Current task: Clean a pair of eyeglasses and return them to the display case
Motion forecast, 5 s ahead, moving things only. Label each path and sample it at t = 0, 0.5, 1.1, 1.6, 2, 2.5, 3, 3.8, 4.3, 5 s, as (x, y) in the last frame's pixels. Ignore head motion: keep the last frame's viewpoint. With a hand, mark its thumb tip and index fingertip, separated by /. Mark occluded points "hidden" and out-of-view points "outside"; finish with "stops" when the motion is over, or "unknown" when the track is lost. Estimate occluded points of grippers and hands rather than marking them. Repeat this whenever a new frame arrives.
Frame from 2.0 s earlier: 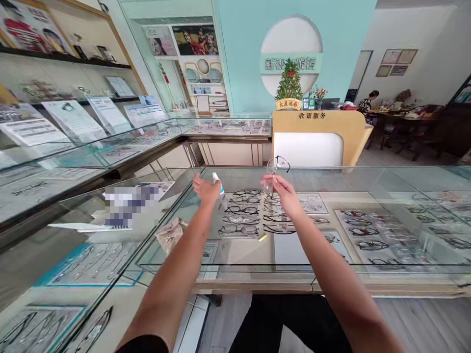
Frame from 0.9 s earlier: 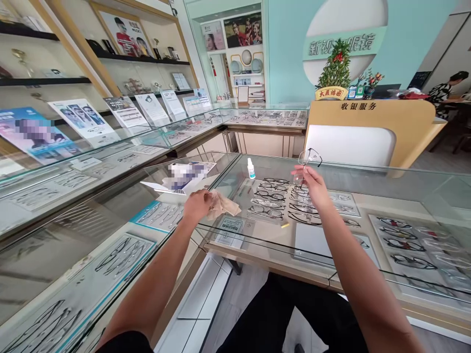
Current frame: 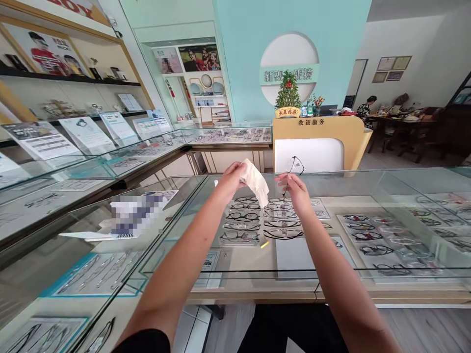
black half-rim eyeglasses: (290, 175) (284, 176) (281, 176) (279, 177) (274, 178) (272, 178) (270, 179) (263, 177) (268, 179) (273, 180)
beige cleaning cloth: (255, 182) (264, 186) (265, 188) (269, 192) (268, 194) (270, 196) (271, 201) (266, 195) (265, 197) (273, 200)
left hand: (250, 164)/(244, 170) (262, 183)/(259, 187) (267, 186)/(260, 192) (272, 190)/(269, 197) (274, 193)/(265, 190) (277, 193)/(274, 199) (274, 192)/(275, 196) (269, 187)/(269, 189) (273, 189)/(271, 190) (277, 197)/(278, 195)
right hand: (286, 175)/(279, 179) (278, 179)/(272, 186) (276, 181)/(271, 188) (274, 182)/(268, 185) (273, 184)/(264, 185) (273, 185)/(265, 183) (271, 187)/(262, 185) (268, 186)/(261, 182) (271, 185)/(268, 186) (275, 182)/(273, 187)

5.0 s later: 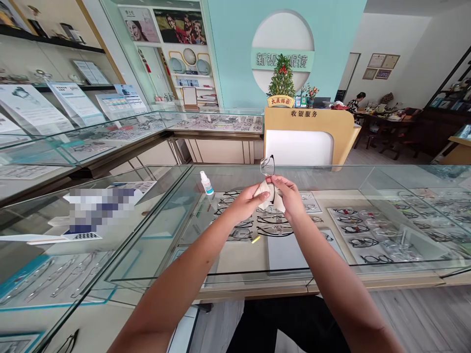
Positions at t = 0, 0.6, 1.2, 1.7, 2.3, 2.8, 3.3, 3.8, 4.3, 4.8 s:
black half-rim eyeglasses: (269, 174) (269, 174) (269, 174) (267, 174) (274, 172) (261, 183) (262, 183) (263, 183) (261, 183) (256, 187)
beige cleaning cloth: (268, 195) (263, 194) (269, 195) (264, 195) (260, 184) (254, 180) (255, 180) (257, 180) (255, 180) (252, 182)
left hand: (273, 192)/(273, 190) (271, 186)/(269, 186) (275, 196)/(275, 189) (269, 184)/(270, 184) (253, 173)/(260, 180) (252, 172)/(256, 180) (256, 176)/(258, 176) (260, 181)/(259, 176) (266, 185)/(262, 178) (252, 172)/(254, 184)
right hand: (271, 176)/(268, 181) (269, 179)/(264, 182) (273, 176)/(270, 182) (269, 179)/(266, 184) (275, 175)/(273, 183) (262, 187)/(261, 196) (264, 186)/(262, 194) (266, 185)/(264, 193) (262, 189)/(261, 198) (257, 192)/(256, 201)

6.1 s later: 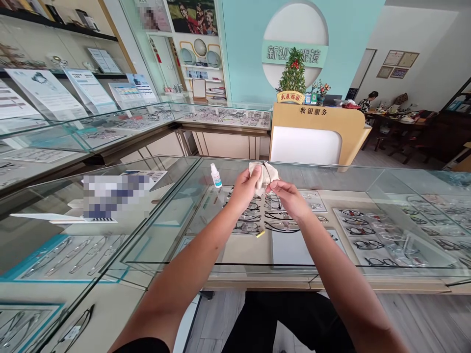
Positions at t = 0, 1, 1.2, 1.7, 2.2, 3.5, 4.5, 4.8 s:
black half-rim eyeglasses: (267, 181) (282, 170) (281, 169) (293, 166) (292, 164) (285, 153) (261, 109) (260, 109)
beige cleaning cloth: (263, 176) (274, 189) (272, 188) (244, 170) (189, 189) (173, 190) stops
left hand: (260, 164)/(263, 175) (280, 180)/(278, 183) (274, 175)/(270, 188) (241, 160)/(239, 165) (191, 182)/(185, 180) (275, 153)/(276, 128) (253, 127)/(215, 88) (251, 126)/(211, 83)
right hand: (271, 184)/(267, 193) (279, 175)/(272, 181) (277, 177)/(268, 180) (298, 167)/(291, 169) (296, 167)/(291, 175) (307, 166)/(301, 157) (284, 131)/(301, 97) (280, 131)/(298, 96)

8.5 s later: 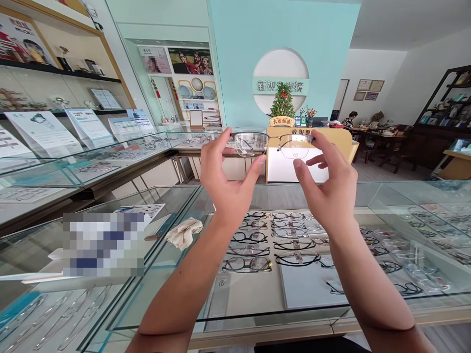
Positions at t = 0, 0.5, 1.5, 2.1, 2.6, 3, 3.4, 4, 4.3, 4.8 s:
right hand: (298, 162)/(306, 130) (296, 163)/(304, 132) (296, 163)/(305, 134) (296, 164)/(305, 132) (295, 164)/(305, 132) (293, 167)/(305, 128) (294, 167)/(304, 128) (300, 164)/(308, 126) (315, 154)/(310, 130) (322, 148)/(310, 137)

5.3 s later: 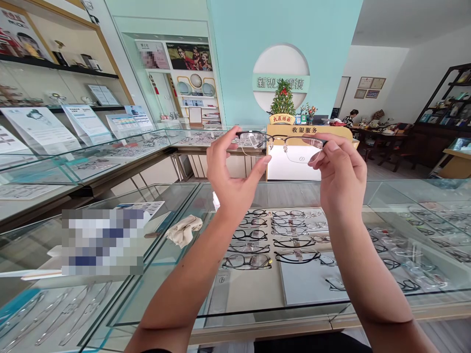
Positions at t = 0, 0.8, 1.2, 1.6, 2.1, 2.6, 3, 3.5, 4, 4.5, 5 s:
black half-rim eyeglasses: (278, 145) (283, 148) (283, 157) (283, 160) (284, 165) (289, 168) (276, 152) (243, 193) (214, 238) (215, 240) (212, 244)
left hand: (268, 158)/(237, 127) (272, 158)/(244, 129) (275, 165)/(259, 135) (278, 169)/(265, 139) (286, 177)/(267, 144) (285, 179)/(267, 142) (287, 160)/(281, 166) (246, 198)/(240, 203) (204, 238)/(206, 239) (202, 240)/(205, 236) outside
right hand: (326, 143)/(312, 140) (327, 144)/(315, 141) (313, 151)/(307, 152) (301, 156)/(296, 159) (293, 164)/(292, 170) (297, 166)/(298, 170) (287, 163)/(283, 167) (259, 222)/(253, 217) (346, 261)/(346, 265) (351, 256)/(349, 259) (343, 250)/(341, 238)

